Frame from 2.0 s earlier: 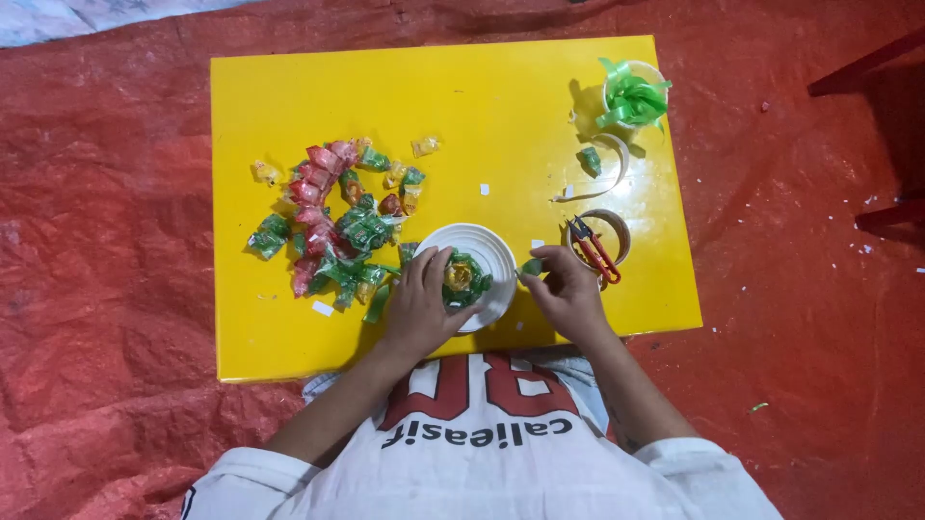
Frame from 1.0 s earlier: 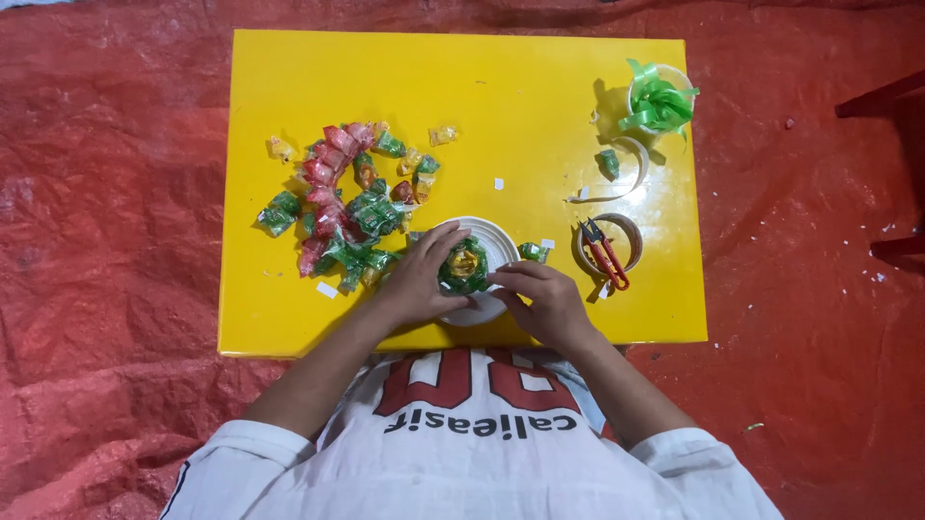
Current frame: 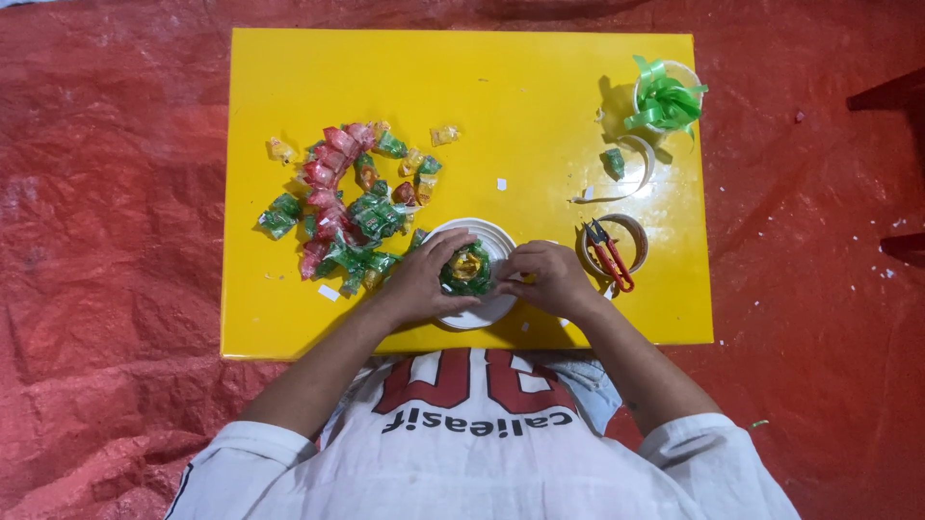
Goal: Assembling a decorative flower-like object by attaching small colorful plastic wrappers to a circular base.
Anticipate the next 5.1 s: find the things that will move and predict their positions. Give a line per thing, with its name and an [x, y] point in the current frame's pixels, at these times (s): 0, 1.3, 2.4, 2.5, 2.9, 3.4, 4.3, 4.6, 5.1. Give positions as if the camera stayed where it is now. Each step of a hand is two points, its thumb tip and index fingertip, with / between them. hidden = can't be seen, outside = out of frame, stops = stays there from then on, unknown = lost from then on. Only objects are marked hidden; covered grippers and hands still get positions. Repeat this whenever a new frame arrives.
small green wrapped candy: hidden [545, 257] [489, 276] [489, 276] [485, 274] [486, 272] hidden hidden hidden
left hand: [474, 306]/[475, 238] [485, 302]/[463, 234] [475, 309]/[468, 239] [474, 309]/[467, 239] [473, 307]/[468, 240] [471, 302]/[469, 240] [471, 293]/[451, 232] [500, 269]/[506, 251] [477, 267]/[489, 258]
right hand: [497, 284]/[499, 279] [546, 265]/[544, 238] [496, 287]/[487, 280] [498, 284]/[489, 278] [491, 284]/[483, 279] [488, 282]/[485, 276] [587, 247]/[578, 252] [555, 258]/[543, 253] [533, 261]/[517, 270]

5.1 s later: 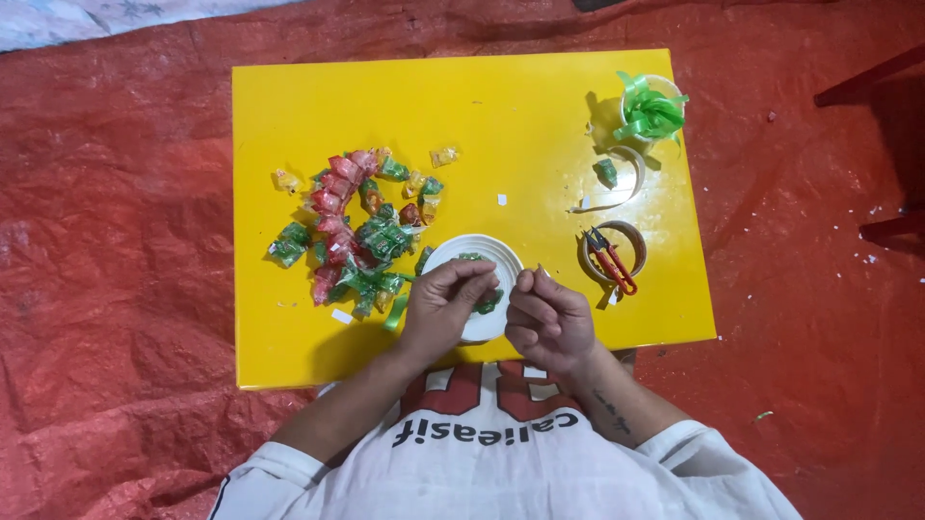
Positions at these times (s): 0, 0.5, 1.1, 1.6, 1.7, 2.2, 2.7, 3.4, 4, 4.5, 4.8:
small green wrapped candy: hidden hidden hidden hidden hidden hidden hidden hidden [376, 199] [442, 133] [455, 186]
clump of green wrapped candies: [383, 237] [383, 237] [383, 237] [383, 237] [383, 237] [388, 233] [375, 235] [376, 236] [372, 230] [375, 230] [376, 209]
left hand: [487, 281]/[497, 271] [485, 342]/[471, 250] [490, 319]/[475, 255] [492, 331]/[471, 248] [490, 339]/[464, 246] [389, 250]/[384, 211] [381, 257]/[369, 204] [376, 251]/[376, 223] [365, 244]/[370, 225] [370, 237]/[356, 208] [385, 238]/[356, 196]
right hand: [539, 271]/[526, 281] [515, 309]/[513, 294] [501, 299]/[496, 289] [496, 312]/[498, 303] [497, 312]/[500, 301] [423, 242]/[414, 224] [390, 233]/[380, 221] [383, 241]/[383, 220] [371, 199]/[370, 206] [448, 119]/[441, 126] [457, 180]/[459, 167]

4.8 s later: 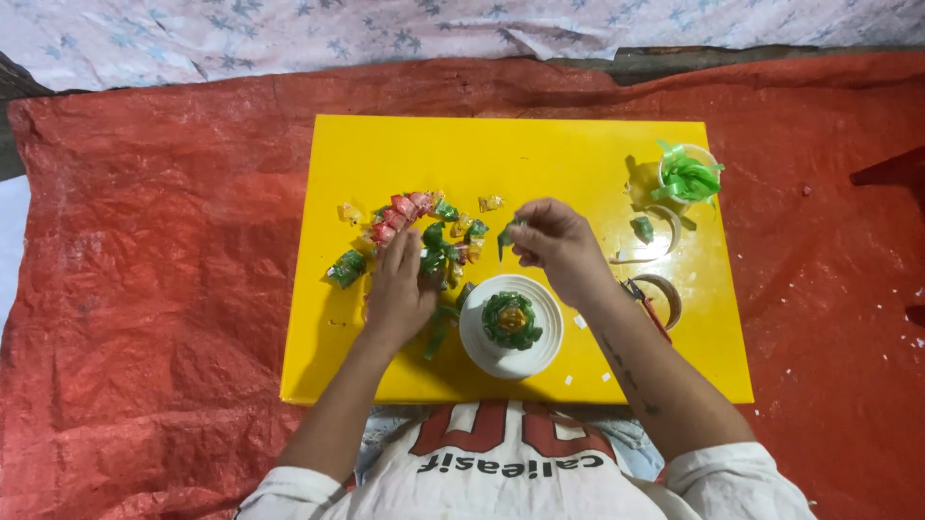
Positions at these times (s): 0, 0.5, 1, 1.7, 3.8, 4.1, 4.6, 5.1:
small green wrapped candy: [509, 234] [481, 278] [468, 268] [477, 269] [495, 276] [499, 284] [516, 296] [520, 298]
left hand: [438, 276]/[416, 236] [492, 301]/[490, 273] [472, 276]/[475, 262] [473, 264]/[479, 270] [491, 279]/[492, 259] [494, 290]/[497, 265] [508, 304]/[509, 290] [510, 303]/[513, 292]
right hand: [511, 228]/[514, 217] [487, 271]/[483, 273] [477, 302]/[487, 269] [510, 282]/[502, 294] [706, 473]/[708, 470] [786, 354]/[789, 351] [533, 286]/[514, 282] [544, 294]/[531, 279]

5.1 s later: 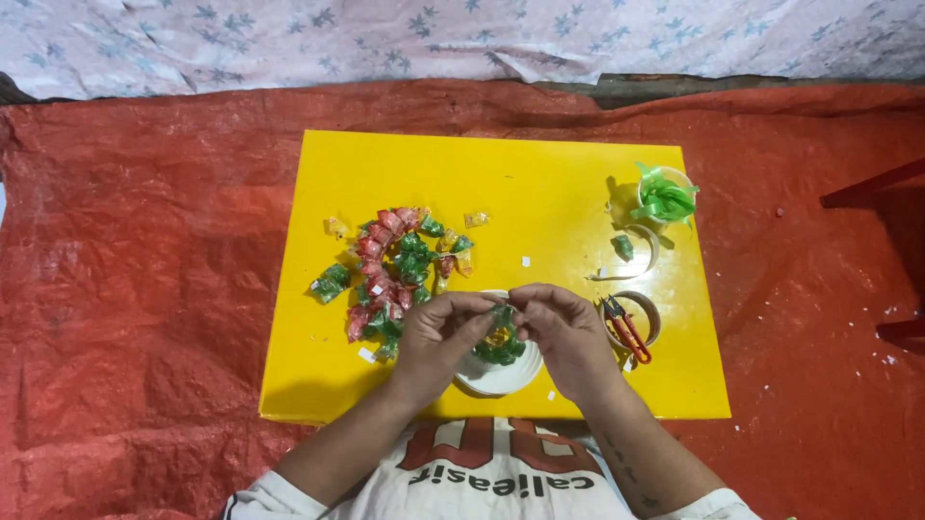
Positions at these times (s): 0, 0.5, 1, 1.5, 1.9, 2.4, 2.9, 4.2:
small green wrapped candy: [502, 313] [485, 319] [480, 314] [465, 313] [460, 312] [492, 314] [506, 319] [494, 324]
left hand: [491, 319]/[495, 308] [475, 322]/[478, 307] [469, 314]/[471, 298] [454, 313]/[457, 298] [448, 311]/[451, 296] [486, 315]/[487, 303] [501, 330]/[504, 319] [495, 332]/[492, 303]
right hand: [525, 309]/[512, 295] [675, 278]/[684, 274] [642, 314]/[639, 303] [666, 317]/[655, 307] [668, 330]/[655, 320] [597, 325]/[596, 314] [519, 309]/[504, 315] [511, 323]/[505, 318]

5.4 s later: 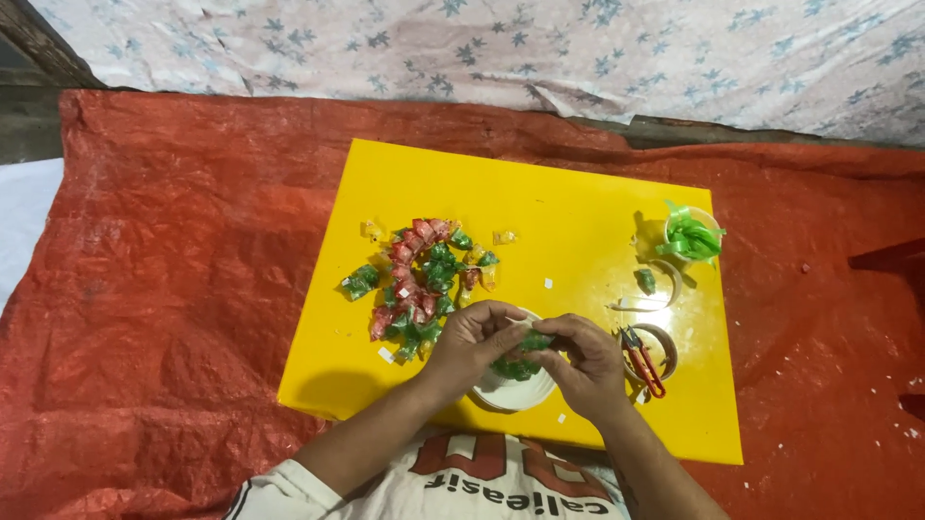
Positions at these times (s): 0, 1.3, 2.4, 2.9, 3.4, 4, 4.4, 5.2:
small green wrapped candy: [536, 341] [557, 368] [532, 364] [529, 363] [528, 363] [527, 366] [525, 367] hidden
left hand: [525, 330]/[528, 318] [500, 379]/[516, 311] [518, 381]/[516, 320] [518, 382]/[517, 319] [521, 381]/[513, 317] [513, 397]/[509, 308] [511, 391]/[515, 318] [514, 412]/[507, 313]
right hand: [534, 353]/[536, 326] [554, 374]/[557, 363] [540, 366]/[535, 367] [538, 367]/[529, 368] [534, 370]/[538, 365] [537, 376]/[536, 364] [536, 374]/[531, 363] [541, 381]/[556, 349]

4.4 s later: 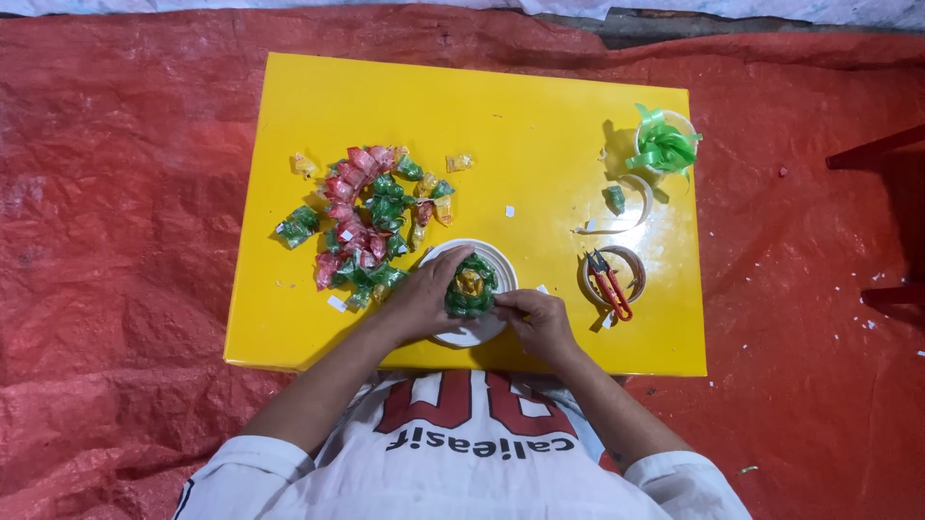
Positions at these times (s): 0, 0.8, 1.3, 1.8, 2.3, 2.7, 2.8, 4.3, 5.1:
small green wrapped candy: hidden hidden hidden hidden hidden hidden hidden [414, 173] [487, 139]
left hand: [474, 327]/[473, 251] [476, 349]/[464, 246] [474, 336]/[474, 251] [472, 326]/[475, 250] [426, 219]/[420, 193] [414, 203]/[412, 191] [414, 198]/[413, 185] [411, 213]/[407, 189] [422, 209]/[405, 184]
right hand: [500, 307]/[494, 297] [504, 314]/[519, 280] [499, 316]/[500, 303] [494, 313]/[494, 303] [528, 304]/[528, 297] [532, 290]/[534, 284] [521, 255]/[525, 246] [411, 171]/[411, 173] [495, 145]/[493, 131]

